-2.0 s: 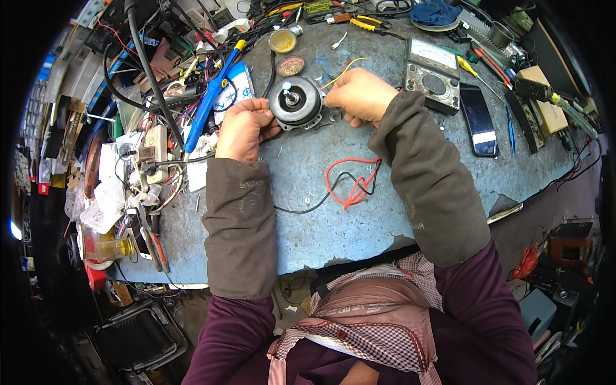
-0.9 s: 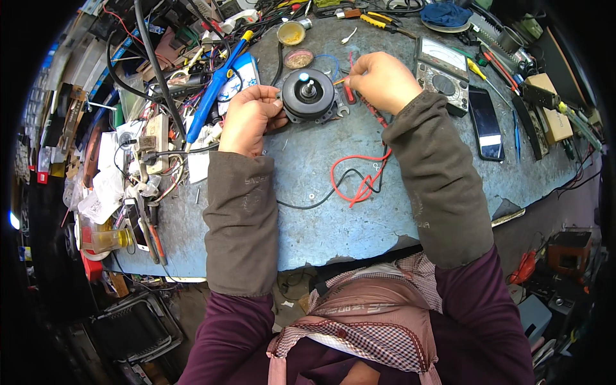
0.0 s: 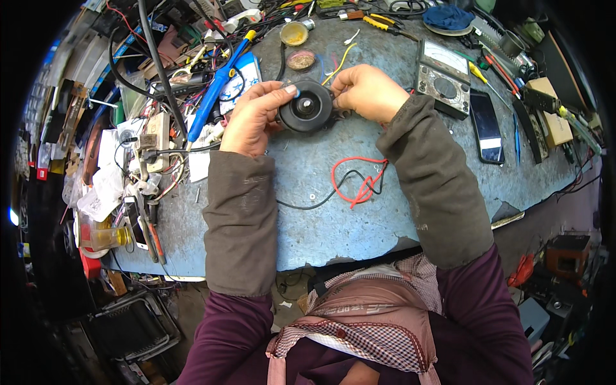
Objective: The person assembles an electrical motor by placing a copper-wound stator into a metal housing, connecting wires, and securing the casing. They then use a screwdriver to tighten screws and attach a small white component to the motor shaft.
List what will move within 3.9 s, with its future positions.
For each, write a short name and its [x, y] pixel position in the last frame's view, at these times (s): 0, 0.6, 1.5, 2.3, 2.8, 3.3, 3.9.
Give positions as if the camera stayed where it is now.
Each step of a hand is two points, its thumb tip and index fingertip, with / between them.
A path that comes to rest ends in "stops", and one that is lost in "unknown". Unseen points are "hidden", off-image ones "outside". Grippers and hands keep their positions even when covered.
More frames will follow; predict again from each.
left hand: [289, 92]/[287, 87] [293, 114]/[291, 87] [277, 87]/[282, 87] [278, 90]/[281, 89] [279, 90]/[283, 87] [278, 94]/[284, 89] [279, 85]/[283, 87]
right hand: [337, 105]/[333, 100] [340, 110]/[339, 104] [338, 108]/[337, 103] [335, 109]/[335, 102] [337, 109]/[335, 103] [346, 105]/[351, 102] [342, 93]/[337, 92]

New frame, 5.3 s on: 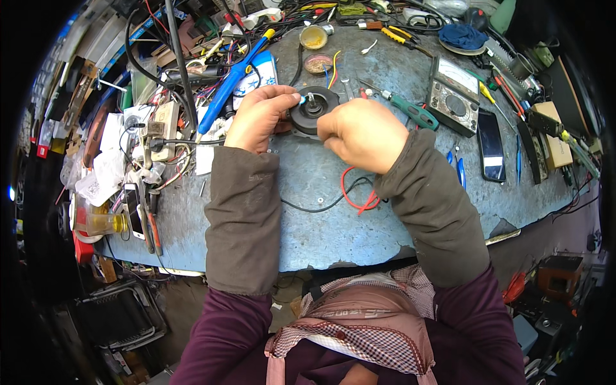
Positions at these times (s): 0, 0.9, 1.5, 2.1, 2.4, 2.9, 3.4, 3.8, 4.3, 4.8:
black electric motor with wires: [313, 109] [313, 109] [313, 108] [313, 110] [324, 105] [315, 101] [351, 65] [350, 66] [344, 70] [322, 83]
left hand: [297, 96]/[298, 94] [290, 87]/[294, 90] [290, 85]/[293, 90] [293, 90]/[295, 89] [308, 99]/[308, 75] [292, 93]/[287, 80] [315, 202]/[310, 185] [308, 163]/[311, 152] [307, 152]/[304, 147] [299, 92]/[305, 93]
right hand: [333, 141]/[328, 136] [330, 140]/[329, 140] [330, 139]/[324, 138] [333, 103]/[333, 88] [319, 124]/[323, 83] [312, 121]/[310, 80] [359, 52]/[359, 59] [356, 53]/[359, 58] [347, 60]/[355, 60] [323, 82]/[339, 64]

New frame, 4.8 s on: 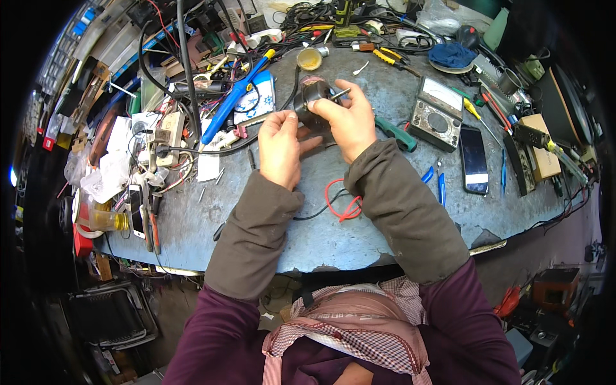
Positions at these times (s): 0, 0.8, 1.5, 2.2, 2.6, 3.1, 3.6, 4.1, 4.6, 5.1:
black electric motor with wires: [314, 103] [317, 105] [319, 105] [301, 112] [296, 109] [292, 112] stops
green-handled screwdriver: [387, 128] [387, 128] [387, 128] [391, 102] [393, 87] [309, 92] [299, 99] [296, 102] [314, 97] [309, 100]
left hand: [292, 111]/[298, 112] [297, 110]/[300, 110] [297, 112]/[296, 111] [273, 111]/[283, 110] [272, 103]/[272, 104] stops
right hand: [314, 103]/[330, 86] [313, 105]/[330, 91] [312, 110]/[336, 90] [381, 114]/[382, 105] [392, 88]/[397, 78] [348, 85]/[356, 75] [339, 93]/[347, 84] [338, 98]/[344, 87] [342, 87]/[342, 78] [341, 97]/[341, 84]

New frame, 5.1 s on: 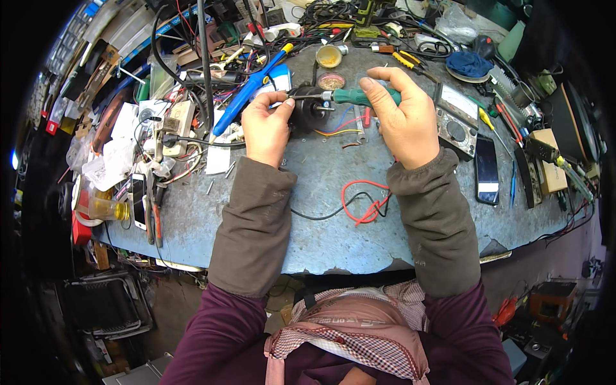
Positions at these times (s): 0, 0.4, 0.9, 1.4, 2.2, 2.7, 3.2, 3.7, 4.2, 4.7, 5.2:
black electric motor with wires: [309, 109] [308, 108] [307, 108] [308, 108] [307, 108] [313, 112] [315, 113] [328, 114] [338, 116] [346, 107] [346, 107]
green-handled screwdriver: [348, 95] [347, 91] [348, 93] [347, 94] [353, 93] [365, 95] [368, 96] [383, 99] [404, 87] [409, 86] [400, 127]
left hand: [291, 101]/[288, 96] [292, 100]/[289, 94] [291, 100]/[289, 96] [291, 101]/[287, 97] [286, 96]/[289, 94] [295, 104]/[299, 97] [297, 112]/[298, 100] [321, 123]/[318, 109] [312, 112]/[317, 93] [245, 150]/[242, 150] [232, 168]/[226, 165]
right hand: [366, 96]/[366, 83] [366, 105]/[360, 89] [366, 104]/[366, 89] [362, 98]/[369, 83] [369, 100]/[374, 79] [382, 98]/[389, 77] [388, 95]/[394, 76] [405, 93]/[409, 73] [427, 82]/[433, 69] [419, 80]/[424, 68] [389, 96]/[402, 94]

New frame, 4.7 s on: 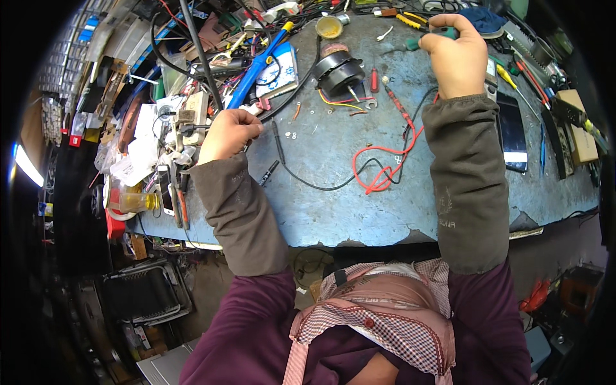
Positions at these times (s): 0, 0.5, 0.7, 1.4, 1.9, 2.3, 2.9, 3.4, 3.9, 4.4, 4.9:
black electric motor with wires: [339, 75] [339, 75] [339, 75] [339, 75] [337, 73] [215, 78] [157, 128] [149, 133] stops
green-handled screwdriver: [414, 44] [411, 89] [409, 88] [400, 84] stops
small silver bolt: hidden hidden hidden hidden [363, 59] hidden hidden hidden hidden [342, 88] [337, 93]
left hand: [260, 129]/[257, 129] [250, 148]/[245, 145] [254, 144]/[250, 143] [313, 91]/[316, 85] [352, 96]/[324, 59] [197, 83]/[223, 62] [154, 132]/[171, 102] [152, 136]/[162, 106] [153, 135]/[162, 109] [155, 134]/[162, 110] [154, 126]/[162, 110]
right hand: [423, 38]/[426, 24] [394, 58]/[409, 54] [371, 64]/[383, 63] [321, 100]/[323, 97] [364, 65]/[364, 59] [349, 77]/[348, 76] [335, 95]/[340, 97] [325, 102]/[328, 95] [325, 96]/[330, 96] [321, 66]/[317, 74] [313, 75]/[316, 82]

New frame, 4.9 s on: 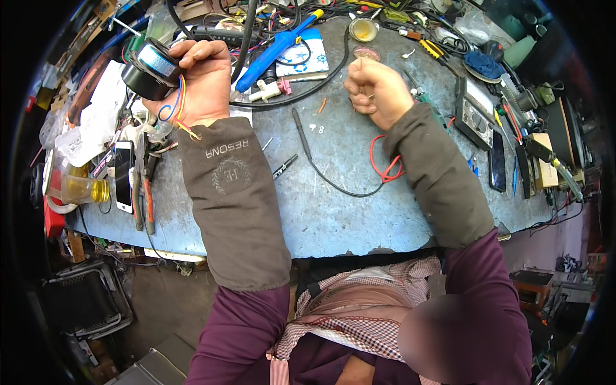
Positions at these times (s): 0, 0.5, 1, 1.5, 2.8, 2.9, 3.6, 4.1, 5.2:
black electric motor with wires: [151, 69] [152, 69] [152, 67] [155, 63] [363, 111] [361, 111] [366, 107] [373, 97] [375, 97]
small white plastic cap: hidden [416, 91] [416, 91] hidden hidden hidden [403, 91] [394, 88] [406, 89]
left hand: [137, 76]/[158, 54] [139, 74]/[156, 51] [138, 76]/[158, 51] [138, 71]/[166, 47] [370, 90]/[362, 99] [369, 90]/[358, 96] [369, 89]/[372, 81] [387, 99]/[380, 92] [391, 101]/[385, 96]
right hand: [350, 71]/[352, 79] [320, 125]/[321, 119] [317, 134]/[315, 126] [365, 67]/[360, 67] [413, 87]/[413, 83] [415, 84]/[415, 81] [406, 93]/[402, 92] [399, 92]/[395, 86] [398, 88]/[405, 98]

